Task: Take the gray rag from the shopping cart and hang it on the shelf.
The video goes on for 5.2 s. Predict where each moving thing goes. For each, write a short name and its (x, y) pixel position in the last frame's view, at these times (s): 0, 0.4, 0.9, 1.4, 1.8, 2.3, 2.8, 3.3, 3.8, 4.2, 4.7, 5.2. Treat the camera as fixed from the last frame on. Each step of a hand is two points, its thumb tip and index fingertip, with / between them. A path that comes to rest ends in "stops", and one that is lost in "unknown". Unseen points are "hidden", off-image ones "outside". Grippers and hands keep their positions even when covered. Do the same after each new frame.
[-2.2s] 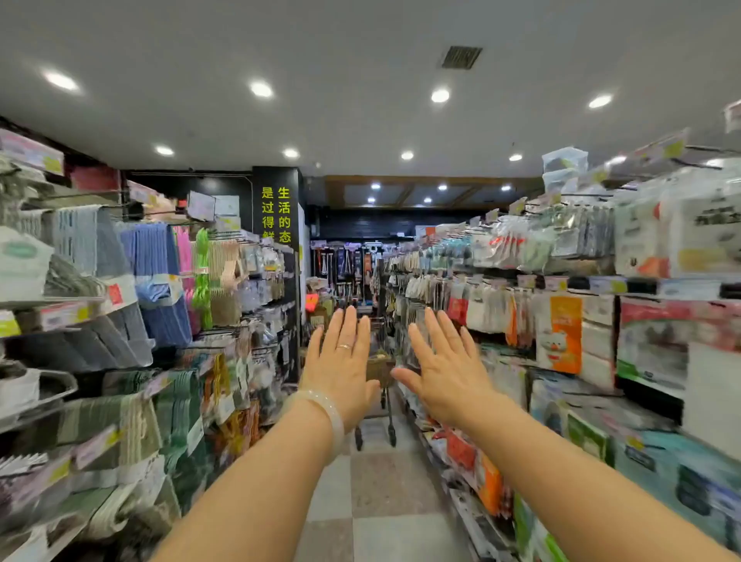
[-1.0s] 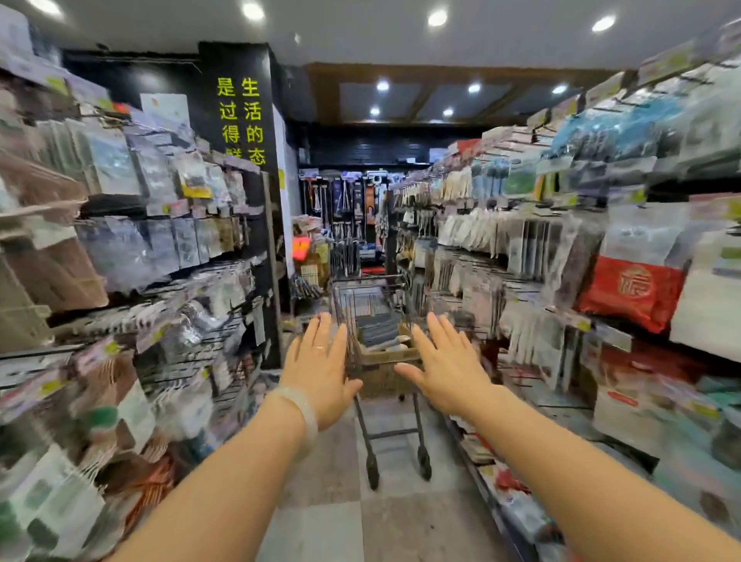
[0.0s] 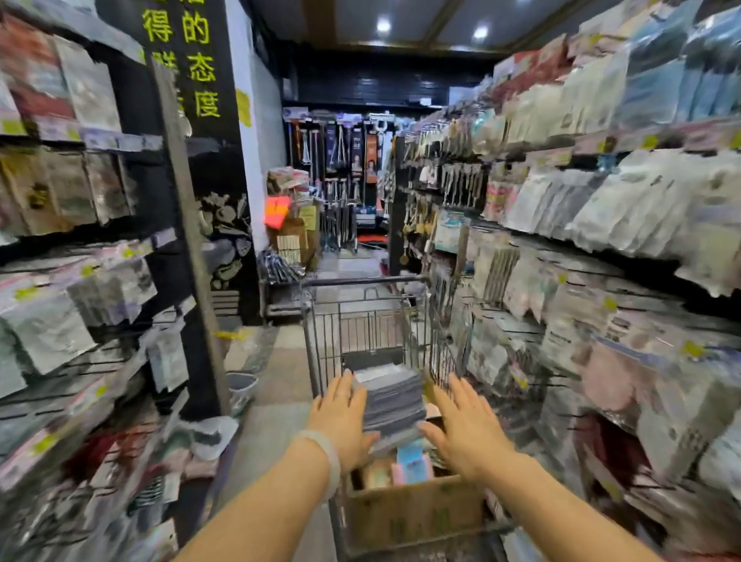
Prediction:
gray dishcloth pack: (390, 392) (390, 392) (383, 382) (382, 406) (386, 402) (417, 359) (548, 368) outside hidden hidden hidden hidden
left hand: (379, 423)/(364, 372) (386, 385)/(371, 357) (375, 378)/(361, 372) (373, 379)/(362, 393) (373, 375)/(364, 383) (407, 323)/(390, 334) (532, 314)/(499, 318) outside unknown
right hand: (418, 414)/(433, 376) (418, 367)/(428, 351) (400, 370)/(407, 360) (395, 383)/(402, 390) (403, 379)/(411, 380) (435, 351)/(445, 348) (569, 377)/(587, 365) outside unknown

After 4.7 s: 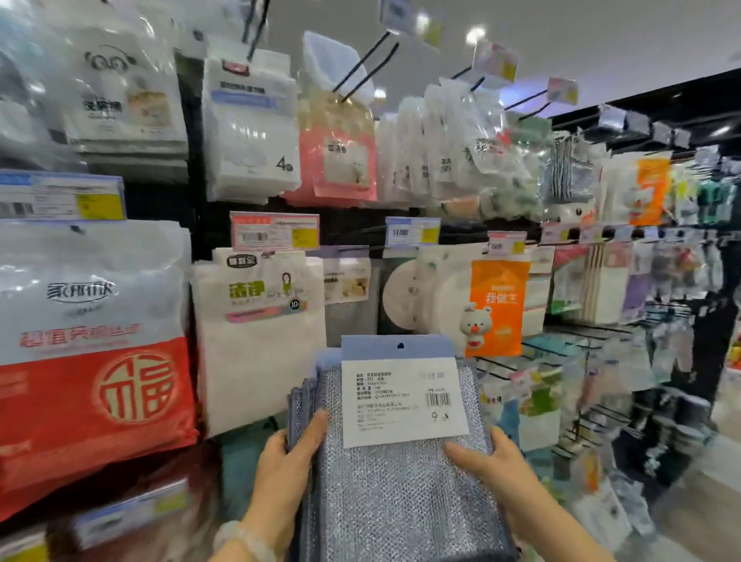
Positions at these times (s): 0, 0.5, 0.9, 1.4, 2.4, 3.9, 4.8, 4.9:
gray dishcloth pack: (408, 458) (436, 421) (448, 418) (459, 412) (427, 392) (417, 337) (403, 315) (401, 320)
gray dishcloth pack: hidden hidden (367, 433) (386, 443) (391, 432) (351, 440) (363, 435) (361, 436)
left hand: (323, 411)/(321, 425) (344, 382)/(345, 399) (368, 380)/(367, 389) (362, 372)/(365, 380) (367, 355)/(366, 368) (320, 365)/(318, 367) (325, 362)/(322, 361) (323, 363)/(318, 361)
right hand: (439, 449)/(457, 428) (468, 407)/(472, 386) (474, 410)/(480, 391) (496, 383)/(489, 374) (414, 405)/(415, 377) (453, 317)/(450, 303) (437, 300)/(436, 294) (434, 304)/(434, 298)

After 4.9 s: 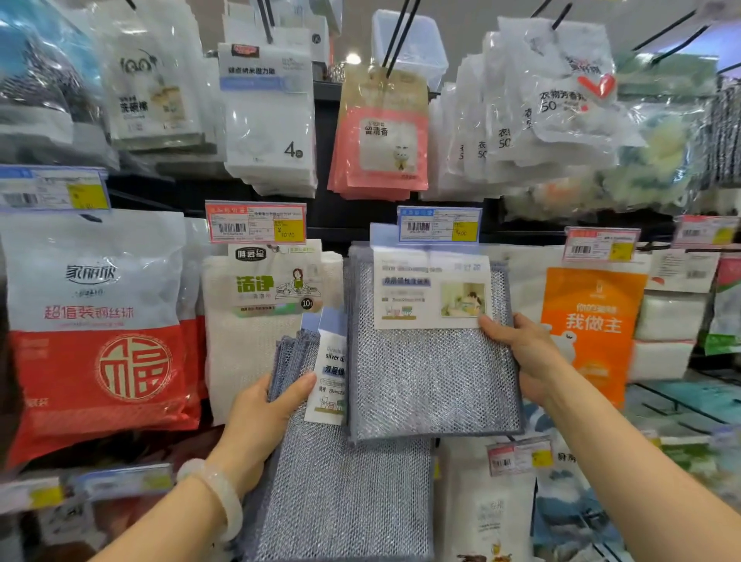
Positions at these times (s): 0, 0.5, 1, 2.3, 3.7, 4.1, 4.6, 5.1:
gray dishcloth pack: (431, 336) (417, 329) (411, 314) hidden hidden hidden hidden hidden
gray dishcloth pack: (342, 469) (325, 455) (286, 447) (435, 353) (407, 304) (403, 281) hidden hidden
gray dishcloth pack: hidden hidden hidden (323, 452) (297, 431) (358, 411) (436, 357) (429, 342)
left hand: (312, 374)/(313, 370) (286, 383)/(288, 381) (239, 404)/(244, 401) (290, 357)/(302, 372) (229, 366)/(245, 386) (289, 347)/(306, 364) (378, 313)/(380, 303) (376, 290)/(355, 262)
right hand: (475, 321)/(478, 314) (452, 311)/(470, 309) (367, 316)/(374, 299) (486, 327)/(493, 316) (377, 319)/(395, 304) (415, 354)/(415, 346) (487, 322)/(503, 298) (476, 303)/(495, 285)

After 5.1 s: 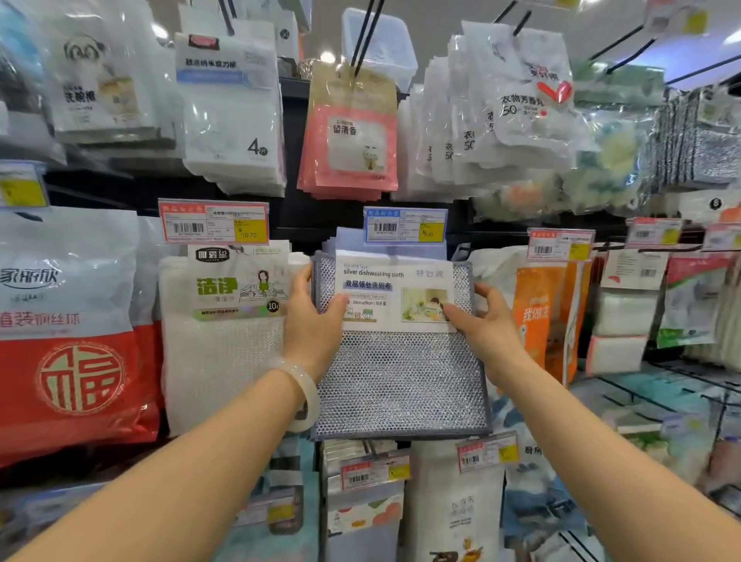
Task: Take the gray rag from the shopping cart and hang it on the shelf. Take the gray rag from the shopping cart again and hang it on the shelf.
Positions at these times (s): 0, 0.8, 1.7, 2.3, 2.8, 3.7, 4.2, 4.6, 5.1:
gray dishcloth pack: (397, 342) (355, 289) hidden hidden hidden hidden hidden hidden hidden
left hand: (343, 291)/(322, 262) (345, 330)/(313, 295) outside unknown
right hand: (443, 303)/(461, 284) (346, 323)/(357, 279) outside unknown

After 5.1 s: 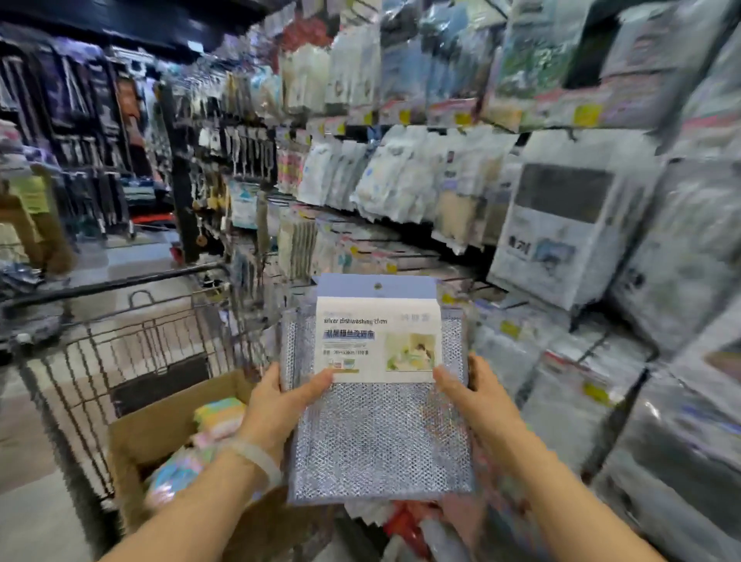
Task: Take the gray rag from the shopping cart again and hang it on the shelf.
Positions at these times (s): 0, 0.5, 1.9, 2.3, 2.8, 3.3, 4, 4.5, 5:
left hand: (335, 380)/(317, 359) outside unknown

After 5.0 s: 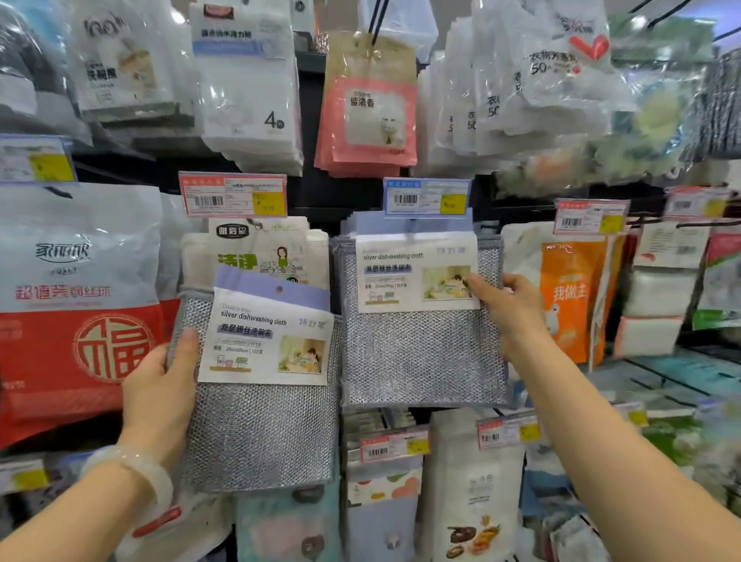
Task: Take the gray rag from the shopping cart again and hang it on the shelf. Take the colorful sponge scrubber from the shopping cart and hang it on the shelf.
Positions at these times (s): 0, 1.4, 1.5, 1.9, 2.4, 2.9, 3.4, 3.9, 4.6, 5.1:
gray dishcloth pack: (421, 315) (403, 246) (403, 246) hidden hidden hidden hidden hidden hidden hidden
gray dishcloth pack with purple header: (262, 382) (330, 370) (358, 360) (409, 316) (407, 312) (392, 304) (381, 317) (381, 317) hidden hidden
left hand: (192, 327)/(207, 351) (248, 319)/(268, 324) (284, 313)/(302, 320) (359, 292)/(360, 283) (362, 285)/(361, 283) (361, 282)/(345, 278) (359, 380)/(350, 325) outside unknown
right hand: (467, 275)/(480, 275) (374, 337)/(399, 282) (407, 329)/(429, 276) (468, 295)/(492, 246) (457, 282)/(494, 234) (380, 311)/(388, 255) (367, 389)/(358, 330) (2, 549)/outside unknown

